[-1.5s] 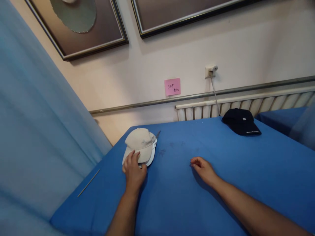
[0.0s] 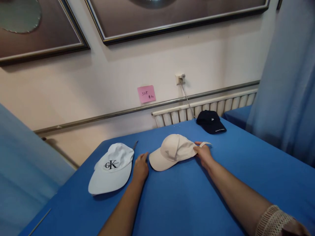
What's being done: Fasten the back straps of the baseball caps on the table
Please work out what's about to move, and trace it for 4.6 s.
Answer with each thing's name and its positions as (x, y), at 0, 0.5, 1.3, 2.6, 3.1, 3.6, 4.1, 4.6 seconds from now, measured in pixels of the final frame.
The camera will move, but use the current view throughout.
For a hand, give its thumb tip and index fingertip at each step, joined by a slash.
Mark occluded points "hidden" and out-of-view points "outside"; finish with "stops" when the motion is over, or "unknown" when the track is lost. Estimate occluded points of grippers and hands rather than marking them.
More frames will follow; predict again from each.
beige baseball cap: (173, 150) (167, 156) (167, 159) (164, 159) (164, 158) (165, 157) (164, 156) (160, 154)
left hand: (145, 160)/(148, 153) (159, 163)/(154, 154) (157, 162)/(154, 155) (153, 159)/(154, 160) (156, 161)/(158, 161) (157, 164)/(158, 160) (176, 181)/(183, 175) (167, 168)/(171, 165)
right hand: (193, 148)/(194, 143) (175, 169)/(176, 171) (181, 161)/(181, 155) (178, 168)/(181, 168) (174, 175)/(172, 165) (176, 166)/(178, 170) (179, 165)/(180, 167) (177, 169)/(177, 166)

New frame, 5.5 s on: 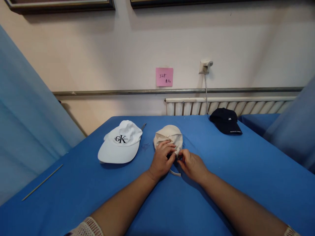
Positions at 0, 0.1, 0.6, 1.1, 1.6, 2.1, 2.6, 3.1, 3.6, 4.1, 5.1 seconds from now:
left hand: (175, 153)/(178, 153) (175, 154)/(178, 153) (173, 153)/(177, 151) (171, 152)/(175, 151) (175, 165)/(173, 167) (180, 168)/(178, 169) (178, 159)/(181, 157) (177, 156)/(179, 154) (177, 157)/(180, 156) (175, 157)/(176, 160) (177, 158)/(178, 160)

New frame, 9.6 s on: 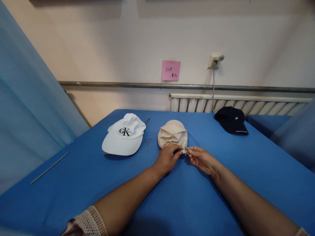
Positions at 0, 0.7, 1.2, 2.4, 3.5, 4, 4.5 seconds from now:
right hand: (188, 151)/(188, 149) (186, 152)/(185, 152) (185, 152)/(185, 152) (184, 156)/(182, 148) stops

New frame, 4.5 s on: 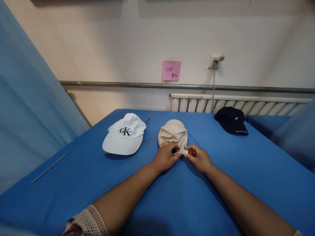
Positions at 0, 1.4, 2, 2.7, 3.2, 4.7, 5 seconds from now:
left hand: (181, 154)/(181, 152) (178, 153)/(180, 151) (180, 153)/(181, 152) (181, 153)/(182, 154) (176, 150)/(178, 149) (178, 155)/(177, 157) (178, 155)/(177, 157)
right hand: (184, 155)/(184, 151) (185, 153)/(186, 149) (184, 154)/(184, 151) (183, 155)/(183, 153) (186, 151)/(187, 148) (195, 151)/(191, 149) (191, 152)/(187, 150)

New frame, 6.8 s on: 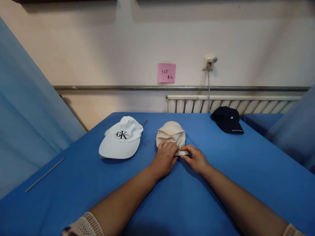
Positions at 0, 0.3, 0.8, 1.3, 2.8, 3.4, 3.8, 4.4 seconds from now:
right hand: (182, 156)/(180, 152) (180, 156)/(181, 151) (180, 153)/(184, 152) (183, 152)/(185, 146) (184, 151)/(187, 151) (183, 151)/(185, 150) (182, 153)/(184, 150) (185, 150)/(186, 149)

